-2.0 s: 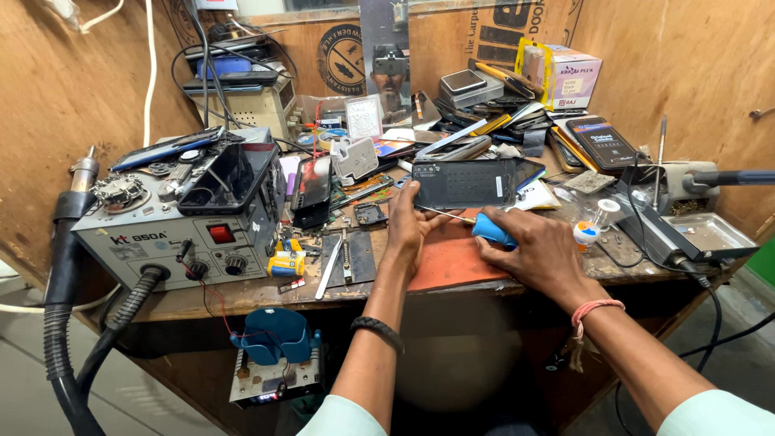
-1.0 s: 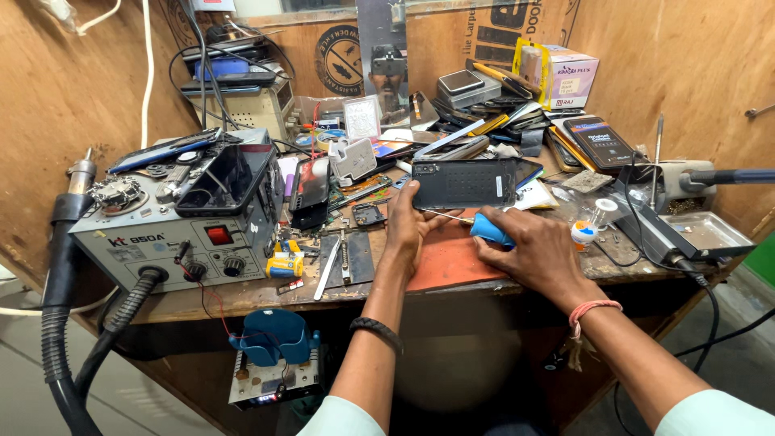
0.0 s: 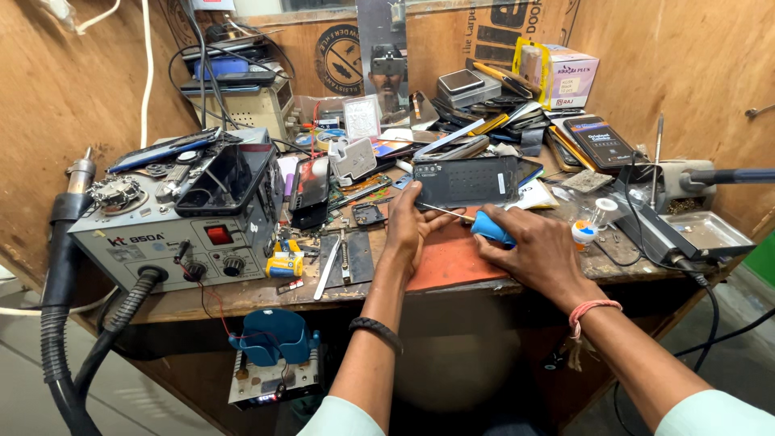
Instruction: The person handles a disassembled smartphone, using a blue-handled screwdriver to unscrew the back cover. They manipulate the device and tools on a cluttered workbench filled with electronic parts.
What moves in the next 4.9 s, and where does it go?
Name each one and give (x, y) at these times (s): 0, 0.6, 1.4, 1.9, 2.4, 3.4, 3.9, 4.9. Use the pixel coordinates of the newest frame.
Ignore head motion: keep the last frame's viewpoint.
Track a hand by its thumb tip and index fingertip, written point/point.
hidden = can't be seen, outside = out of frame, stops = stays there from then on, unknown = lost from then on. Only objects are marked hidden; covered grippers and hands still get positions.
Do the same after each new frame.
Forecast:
black phone back cover: (466, 182) (442, 172) (429, 169) (427, 171) (430, 173) (436, 176) (440, 178) (444, 180)
left hand: (416, 183)/(433, 179) (395, 181)/(411, 181) (383, 180)/(403, 181) (381, 180)/(402, 179) (384, 181)/(403, 179) (389, 179)/(408, 177) (392, 178)/(409, 171) (395, 178)/(414, 177)

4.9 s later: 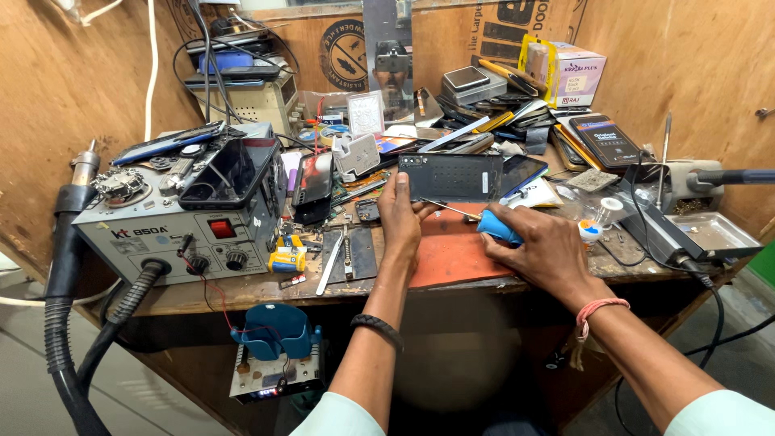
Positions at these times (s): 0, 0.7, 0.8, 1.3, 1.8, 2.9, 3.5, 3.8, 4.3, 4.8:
black phone back cover: (451, 177) (450, 177) (449, 177) (447, 178) (448, 178) (446, 178) (447, 179) (448, 179) (446, 178) (429, 157)
left hand: (401, 174)/(420, 173) (400, 175)/(419, 173) (398, 175)/(418, 173) (396, 175)/(411, 168) (398, 175)/(411, 167) (395, 174)/(411, 169) (397, 173)/(413, 168) (397, 173)/(414, 169) (398, 174)/(416, 177) (411, 182)/(402, 177)

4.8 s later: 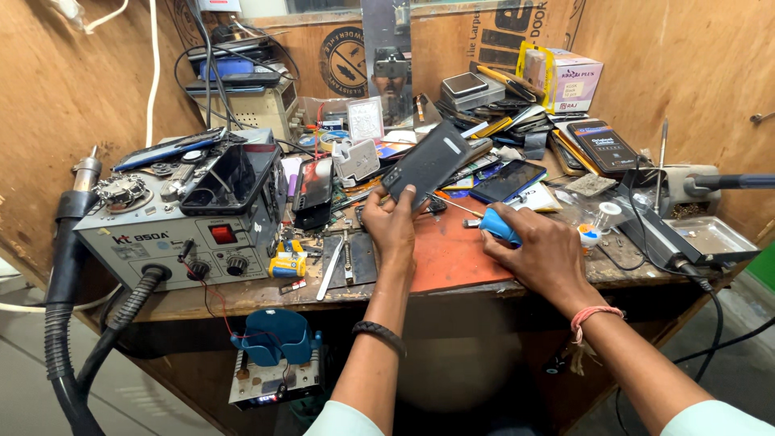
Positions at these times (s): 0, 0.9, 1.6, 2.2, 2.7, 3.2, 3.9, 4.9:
black phone back cover: (426, 163) (418, 162) (420, 163) (420, 163) (420, 164) (420, 163) (421, 164) (426, 194)
left hand: (409, 188)/(400, 183) (408, 188)/(393, 188) (408, 188)/(394, 188) (408, 188)/(393, 190) (408, 188)/(393, 188) (408, 188)/(392, 189) (407, 189)/(393, 189) (408, 194)/(375, 181)

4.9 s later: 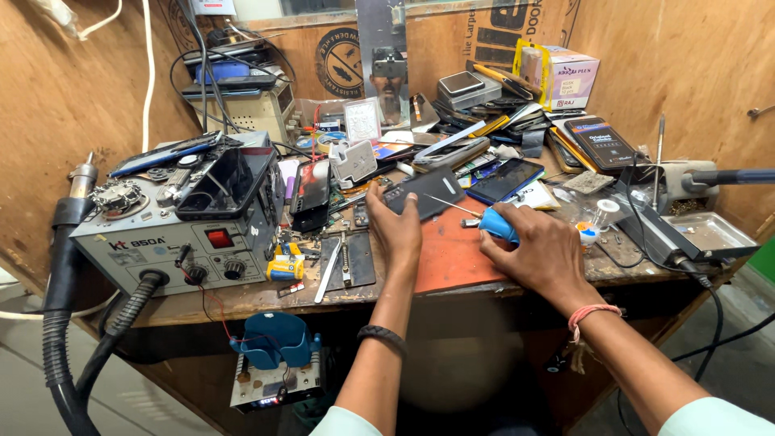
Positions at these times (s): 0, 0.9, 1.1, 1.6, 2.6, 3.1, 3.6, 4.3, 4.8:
black phone back cover: (424, 195) (455, 207) (457, 209) (445, 211) (445, 211) (445, 211) (415, 199) (411, 192) (418, 187)
blue-handled screwdriver: (488, 220) (501, 224) (502, 224) (496, 225) (502, 231) (490, 227) (499, 216) (500, 214) (494, 221)
left hand: (407, 195)/(374, 182) (436, 214)/(443, 197) (433, 217)/(444, 196) (427, 217)/(432, 204) (397, 207)/(395, 196) (426, 222)/(385, 199) (407, 200)/(397, 196) (417, 197)/(416, 191) (416, 195)/(422, 174)
right hand: (485, 236)/(497, 213) (485, 238)/(515, 226) (487, 235)/(516, 229) (480, 237)/(514, 233) (495, 237)/(516, 233) (495, 232)/(512, 228) (494, 225)/(517, 218) (489, 222)/(518, 219) (485, 234)/(511, 225)

